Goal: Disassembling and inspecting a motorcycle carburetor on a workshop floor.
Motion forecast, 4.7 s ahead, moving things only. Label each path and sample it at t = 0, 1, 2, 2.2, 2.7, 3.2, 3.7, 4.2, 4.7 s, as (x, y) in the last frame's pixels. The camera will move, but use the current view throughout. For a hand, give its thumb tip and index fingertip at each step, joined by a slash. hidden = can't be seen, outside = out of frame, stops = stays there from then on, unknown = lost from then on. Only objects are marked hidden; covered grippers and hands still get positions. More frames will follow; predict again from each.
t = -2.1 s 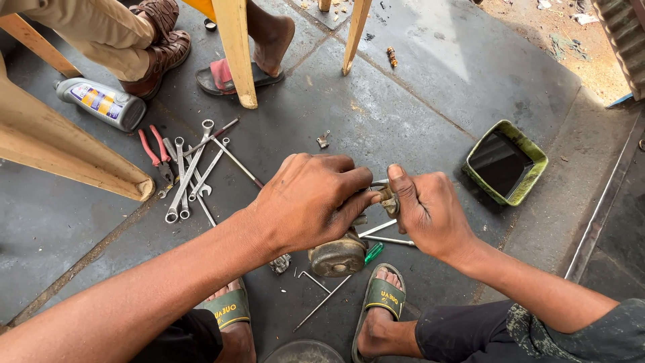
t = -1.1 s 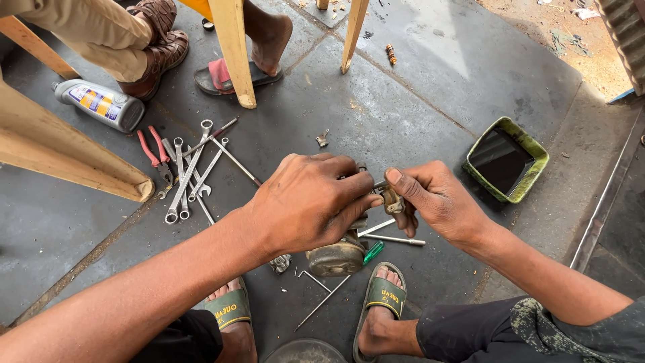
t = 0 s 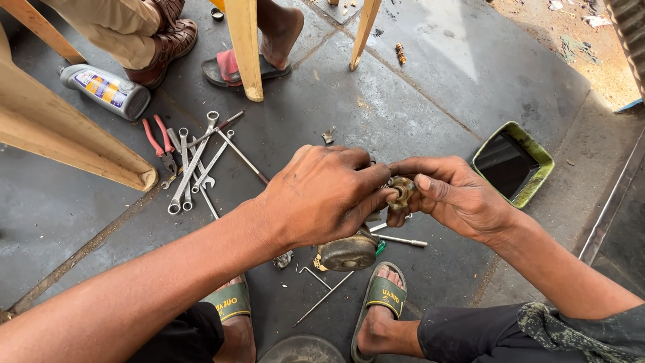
small metal throttle cam: (400, 192) (404, 191) (399, 203) (394, 199) stops
left hand: (388, 199)/(376, 184) (388, 195)/(372, 186) (386, 213)/(378, 188) (383, 206)/(373, 184) (378, 209)/(364, 189) (370, 209)/(365, 187) (372, 206)/(359, 190) (378, 207)/(370, 190) (364, 195)/(365, 184)
right hand: (425, 179)/(386, 173) (418, 180)/(390, 179) (395, 175)/(391, 207) (396, 172)/(390, 205) (400, 186)/(378, 206) (399, 198)/(374, 182) (387, 222)/(374, 176) (377, 211)/(376, 179) (380, 210)/(377, 180)

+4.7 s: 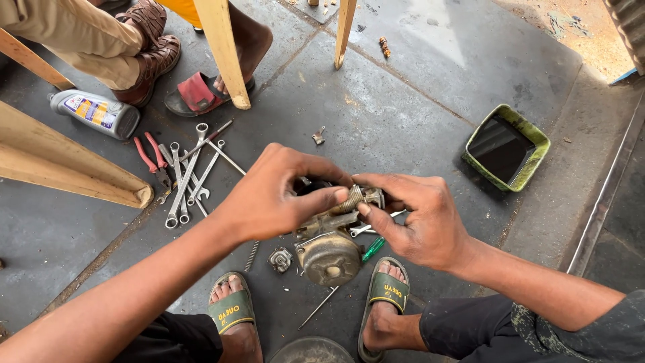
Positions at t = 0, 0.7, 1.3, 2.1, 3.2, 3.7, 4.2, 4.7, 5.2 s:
metal carburetor body: (329, 228) (329, 211) (319, 202) (319, 201) (320, 200) (320, 200) (321, 200) (321, 198) (327, 194)
small metal throttle cam: (373, 199) (381, 187) (372, 187) (374, 180) (375, 178) hidden hidden hidden (406, 120)
short coil spring with sleeve: (352, 198) (359, 185) (352, 184) (352, 178) (354, 176) (353, 174) (356, 182) (359, 183) (366, 186)
left hand: (343, 196)/(346, 184) (322, 209)/(322, 141) (324, 195)/(333, 159) (326, 187)/(334, 157) (327, 182)/(334, 156) (329, 184)/(333, 156) (337, 201)/(339, 158) (336, 204)/(340, 161) (345, 225)/(343, 157)
right hand: (363, 209)/(358, 179) (369, 198)/(367, 166) (362, 205)/(361, 164) (372, 193)/(361, 177) (370, 190)/(366, 182) (366, 187)/(363, 178) (365, 198)/(368, 180) (368, 190)/(367, 175) (376, 178)/(369, 175)

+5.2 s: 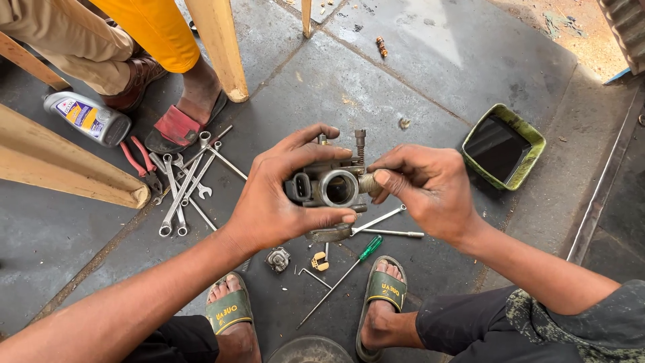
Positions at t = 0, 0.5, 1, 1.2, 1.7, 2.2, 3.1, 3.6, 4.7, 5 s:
metal carburetor body: (331, 192) (336, 195) (334, 195) (330, 197) (325, 183) (317, 171) (318, 168) (298, 183) (284, 186) (279, 186)
short coil spring with sleeve: (369, 184) (370, 196) (368, 182) (365, 173) (362, 158) (391, 152) (398, 151) (332, 187) (323, 242) (323, 242)
left hand: (349, 223)/(346, 154) (351, 234)/(360, 172) (348, 206)/(346, 158) (331, 176)/(343, 153) (330, 171)/(328, 138) (326, 190)/(316, 134) (328, 192)/(312, 131) (314, 192)/(291, 156) (306, 184)/(281, 160) (302, 186)/(270, 149)
right hand: (380, 175)/(372, 172) (377, 179)/(372, 191) (373, 182)/(376, 176) (368, 186)/(376, 165) (369, 174)/(367, 144) (404, 160)/(393, 143) (409, 157)/(404, 142) (333, 197)/(326, 179) (343, 229)/(344, 224) (317, 184)/(289, 175)

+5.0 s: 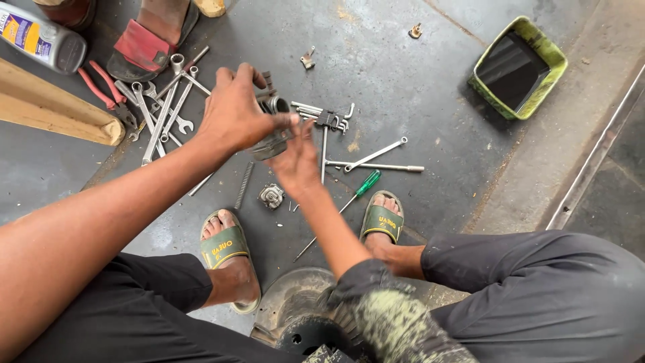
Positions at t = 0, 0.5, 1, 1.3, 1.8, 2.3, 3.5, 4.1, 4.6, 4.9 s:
metal carburetor body: (270, 125) (281, 126) (270, 114) (283, 107) (283, 130) (272, 73) (304, 105) (300, 127) stops
small metal throttle cam: (415, 31) (415, 31) (415, 31) (415, 31) (415, 31) outside (328, 62) (340, 136) (334, 161) hidden
left hand: (295, 124)/(257, 82) (288, 136)/(267, 95) (286, 131)/(244, 89) (303, 139)/(264, 92) (313, 157)/(271, 94) (291, 109)/(259, 44) (302, 134)/(295, 70) (298, 154)/(284, 106) (293, 156)/(282, 106) (292, 157)/(284, 107)
right hand: (311, 123)/(281, 115) (324, 116)/(280, 111) (311, 119)/(285, 107) (364, 91)/(364, 91) outside (436, 6)/outside (349, 111)/(334, 72) (351, 156)/(337, 148) (337, 171)/(330, 161) (329, 163)/(327, 145)

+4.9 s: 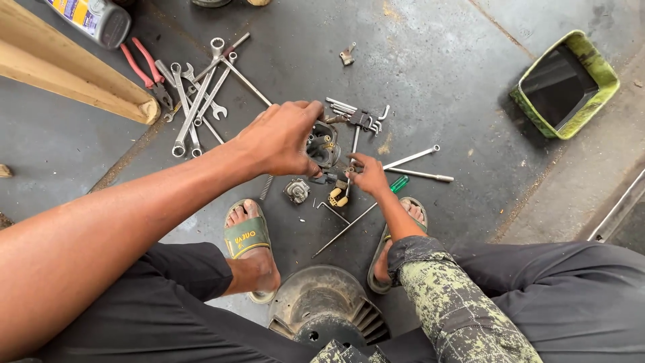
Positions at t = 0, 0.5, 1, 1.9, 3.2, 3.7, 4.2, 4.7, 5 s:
metal carburetor body: (321, 147) (324, 144) (324, 143) (327, 142) (387, 125) (387, 118) (382, 111) (381, 115) (380, 117)
yellow plastic carburetor float: (338, 198) (341, 199) (341, 203) hidden (460, 96) (459, 94) (459, 97) (475, 96) (493, 97)
tiny metal float needle: hidden hidden hidden hidden (397, 89) (394, 87) (396, 75) (392, 86) (396, 86)
left hand: (314, 176)/(311, 124) (317, 176)/(311, 123) (320, 175)/(315, 118) (326, 175)/(318, 118) (409, 118)/(376, 81) (405, 99)/(394, 67) (403, 88)/(384, 60) (403, 96)/(388, 63) (400, 95)/(391, 64)
right hand: (347, 174)/(347, 154) (351, 203)/(343, 193) (342, 208)/(333, 188) (304, 225)/(305, 220) (414, 86)/(411, 79) (412, 81)/(409, 77) (414, 69)/(418, 63) (410, 78)/(418, 69) (416, 81)/(421, 72)

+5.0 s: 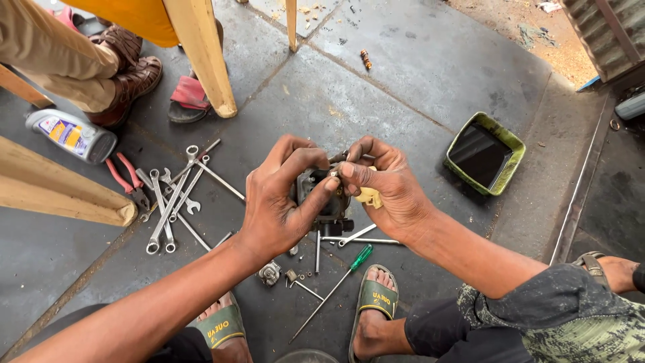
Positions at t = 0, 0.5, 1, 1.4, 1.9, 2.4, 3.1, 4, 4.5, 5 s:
metal carburetor body: (322, 200) (325, 203) (321, 202) (319, 199) (318, 209) (328, 217) (333, 224) (336, 232) (335, 234) (332, 203)
yellow plastic carburetor float: (369, 193) (368, 194) (371, 200) (373, 199) (371, 177) (368, 185) (358, 191) (358, 202) (356, 196) (377, 161)
tiny metal float needle: (334, 173) (330, 177) (327, 173) (322, 170) (326, 182) (336, 190) hidden hidden (341, 197) (320, 167)
left hand: (335, 181)/(325, 158) (331, 183)/(327, 166) (328, 182)/(322, 162) (321, 177)/(313, 165) (323, 192)/(318, 179) (333, 199)/(327, 184) (338, 206)/(335, 191) (344, 214)/(340, 196) (339, 206)/(334, 195) (320, 175)/(313, 172)
right hand: (349, 168)/(353, 160) (343, 173)/(349, 166) (341, 182)/(331, 177) (351, 162)/(332, 178) (375, 169)/(355, 152) (369, 181)/(363, 159) (362, 192)/(361, 171) (362, 198)/(361, 186) (360, 196)/(357, 181) (360, 170)/(353, 156)

